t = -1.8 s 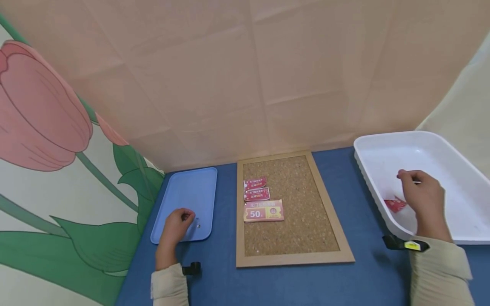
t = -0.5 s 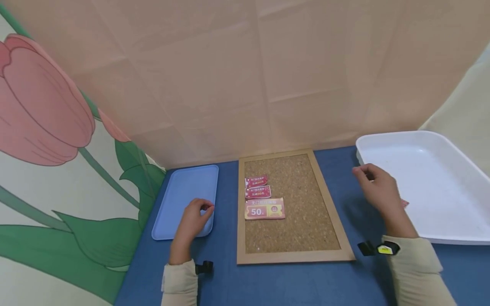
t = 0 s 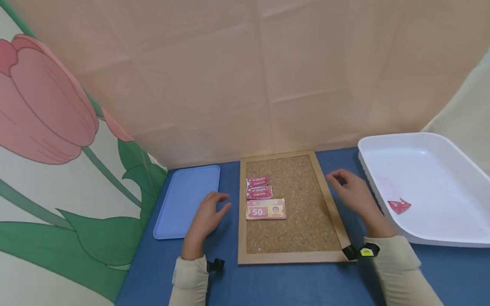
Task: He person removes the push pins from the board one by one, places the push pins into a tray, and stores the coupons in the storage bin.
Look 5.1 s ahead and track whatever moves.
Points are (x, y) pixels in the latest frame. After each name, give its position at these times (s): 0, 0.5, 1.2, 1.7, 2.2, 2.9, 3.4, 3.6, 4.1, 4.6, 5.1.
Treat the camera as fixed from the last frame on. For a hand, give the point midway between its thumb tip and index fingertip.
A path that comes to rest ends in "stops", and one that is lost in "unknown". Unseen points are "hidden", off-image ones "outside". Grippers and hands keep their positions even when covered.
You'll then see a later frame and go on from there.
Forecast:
left hand: (239, 201) (252, 196) (256, 199) stops
right hand: (338, 177) (303, 181) (291, 193) (292, 196) (292, 198) stops

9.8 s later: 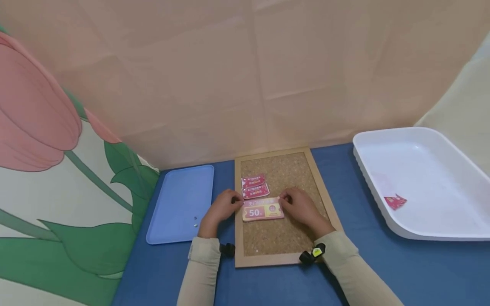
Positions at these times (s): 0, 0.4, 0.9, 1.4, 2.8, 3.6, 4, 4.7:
large pink and yellow 50 coupon: (263, 209) (263, 209) (264, 209) (263, 209) (262, 209) (263, 209) (269, 206) (309, 196)
small metal push pin: (243, 202) (244, 202) (244, 201) (245, 203) (244, 204) (242, 204) (234, 201) (206, 205)
left hand: (252, 202) (252, 203) (252, 203) (254, 206) (253, 207) (250, 206) (242, 201) (214, 206)
right hand: (289, 200) (289, 200) (289, 200) (289, 200) (289, 200) (290, 200) (297, 197) (343, 188)

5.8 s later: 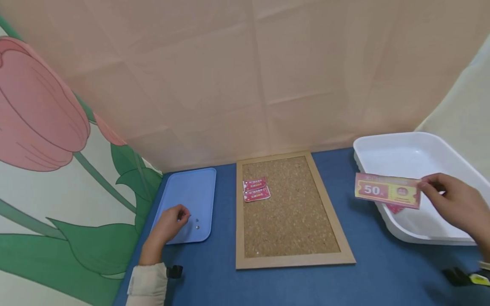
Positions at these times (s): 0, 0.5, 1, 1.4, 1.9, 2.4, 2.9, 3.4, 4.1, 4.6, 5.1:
large pink and yellow 50 coupon: (387, 190) (408, 192) (420, 200) (421, 202) (421, 206) (417, 213) stops
small metal push pin: (190, 216) (191, 218) (191, 223) (191, 224) (192, 224) hidden hidden hidden hidden hidden (194, 226)
left hand: (198, 216) (198, 219) (199, 222) (200, 224) (200, 222) (211, 214) (233, 202) (247, 194) stops
right hand: (429, 184) (454, 185) (466, 190) (468, 195) (467, 192) (448, 187) (389, 186) (341, 183) (286, 180) (279, 183) (282, 190)

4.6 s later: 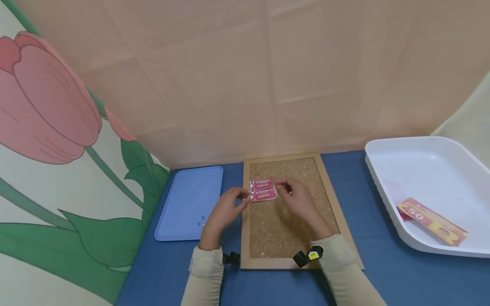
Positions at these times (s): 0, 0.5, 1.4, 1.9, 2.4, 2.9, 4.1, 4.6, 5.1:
right hand: (286, 184) (289, 191) (287, 194) (285, 196) (285, 198) stops

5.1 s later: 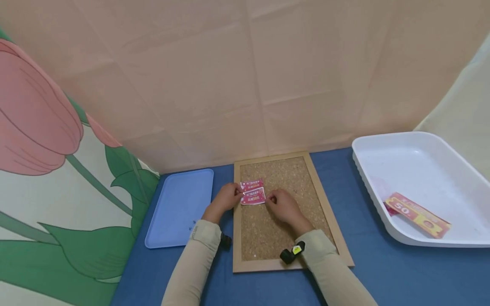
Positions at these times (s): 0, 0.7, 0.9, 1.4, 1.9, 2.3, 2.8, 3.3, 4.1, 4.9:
small pink coupon with white border: (253, 196) (253, 197) (253, 197) (253, 196) (254, 197) (254, 200) (264, 199) (286, 190) (325, 183) (378, 183)
small metal push pin: (242, 194) (241, 194) (241, 193) (242, 194) (242, 194) (240, 196) (231, 197) (221, 196) (207, 199) (196, 210)
left hand: (251, 194) (251, 194) (251, 194) (251, 194) (251, 195) (249, 197) (240, 198) (229, 197) (214, 200) (203, 211)
right hand: (276, 201) (276, 201) (276, 201) (276, 201) (277, 201) (278, 202) (289, 202) (314, 196) (355, 192) (410, 194)

